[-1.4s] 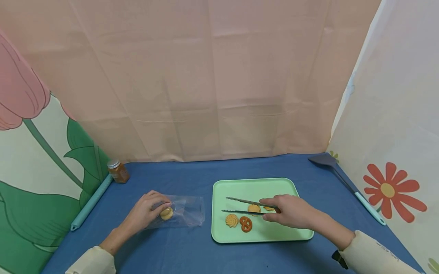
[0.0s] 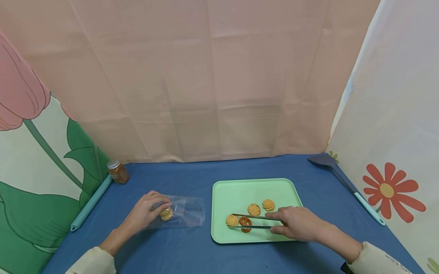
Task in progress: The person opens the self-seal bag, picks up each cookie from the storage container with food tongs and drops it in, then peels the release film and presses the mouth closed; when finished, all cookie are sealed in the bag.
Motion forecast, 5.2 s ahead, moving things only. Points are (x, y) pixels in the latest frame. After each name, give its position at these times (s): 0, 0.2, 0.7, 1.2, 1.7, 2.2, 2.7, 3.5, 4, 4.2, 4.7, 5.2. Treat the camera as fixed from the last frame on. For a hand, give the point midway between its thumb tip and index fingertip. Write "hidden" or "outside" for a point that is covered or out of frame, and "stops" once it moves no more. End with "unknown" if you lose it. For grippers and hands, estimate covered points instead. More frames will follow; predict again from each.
metal food tongs: (258, 222) (258, 222) (257, 222) (256, 221) (251, 217) (236, 215) (224, 213) (204, 210) (195, 208) (192, 207) (189, 208) (200, 208)
swirl butter cookie: (232, 221) (232, 221) (231, 221) (229, 219) (223, 216) (208, 214) (198, 214) (179, 211) (171, 209) (169, 208) (167, 211) (167, 213)
right hand: (264, 226) (264, 226) (263, 226) (261, 224) (256, 220) (241, 217) (227, 215) (206, 212) (196, 209) (193, 209) (190, 209) (206, 211)

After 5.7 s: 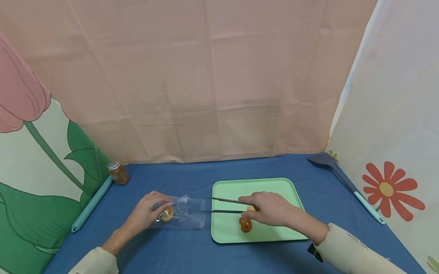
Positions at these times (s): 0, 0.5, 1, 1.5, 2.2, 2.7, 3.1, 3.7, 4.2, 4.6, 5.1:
metal food tongs: (232, 206) (255, 206) (265, 209) (280, 209) (281, 214) (280, 214) (280, 214) (280, 214) (279, 212) (273, 209) (257, 208)
round chip cookie: (252, 209) (252, 209) (252, 209) (252, 209) (252, 209) (254, 209) (253, 209) (253, 209) (252, 208) (247, 205) (230, 205)
right hand: (237, 210) (261, 210) (271, 214) (286, 215) (287, 219) (285, 219) (285, 219) (285, 219) (284, 217) (279, 214) (262, 211)

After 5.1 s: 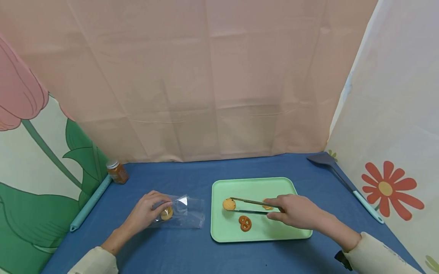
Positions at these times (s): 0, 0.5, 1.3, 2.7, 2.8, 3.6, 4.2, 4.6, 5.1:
metal food tongs: (257, 208) (236, 211) (215, 214) (188, 208) (189, 208) (191, 209) (205, 210) (228, 207) (249, 211)
round chip cookie: (229, 205) (208, 210) (189, 215) (168, 211) (168, 211) (165, 215) stops
right hand: (262, 211) (242, 214) (218, 216) (190, 209) (190, 209) (194, 211) (215, 212) (233, 210) (255, 214)

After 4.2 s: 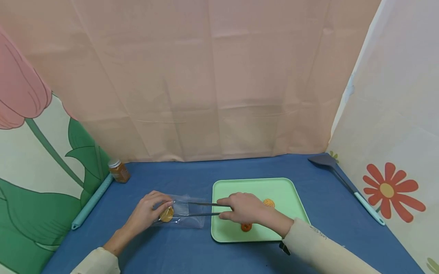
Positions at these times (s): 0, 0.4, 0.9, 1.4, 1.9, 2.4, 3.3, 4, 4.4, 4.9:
metal food tongs: (206, 209) (229, 207) (250, 211) (264, 218) (271, 222) (274, 225) (272, 224) (272, 224) (270, 222) (266, 218)
brown pretzel cookie: (246, 226) (246, 226) (246, 226) (246, 226) (246, 226) (246, 226) (245, 221) (244, 222) (242, 220) (239, 216)
right hand: (215, 212) (234, 210) (255, 214) (269, 222) (277, 227) (280, 229) (279, 227) (278, 227) (275, 224) (272, 222)

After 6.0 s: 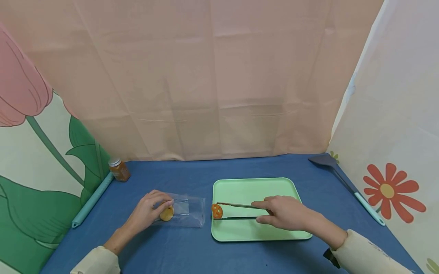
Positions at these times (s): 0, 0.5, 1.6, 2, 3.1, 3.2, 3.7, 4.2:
metal food tongs: (244, 212) (230, 209) (205, 207) (194, 205) (187, 207) (188, 207) (193, 207) (202, 207)
brown pretzel cookie: (217, 211) (204, 209) (182, 208) (169, 207) (167, 209) (167, 209) (171, 209) (173, 209)
right hand: (251, 214) (237, 210) (210, 209) (197, 207) (190, 208) (191, 209) (196, 209) (206, 210)

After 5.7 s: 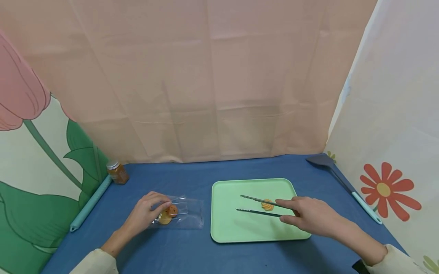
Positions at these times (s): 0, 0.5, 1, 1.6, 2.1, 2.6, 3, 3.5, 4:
metal food tongs: (268, 208) (284, 209) (291, 209) (292, 209) (292, 209) (292, 209) (291, 209) (284, 209) (275, 209)
swirl butter cookie: (268, 205) (268, 205) (268, 205) (268, 205) (267, 204) (267, 204) (266, 203) (258, 204) (249, 203)
right hand: (275, 212) (289, 215) (297, 215) (298, 214) (298, 214) (298, 215) (297, 214) (290, 214) (280, 213)

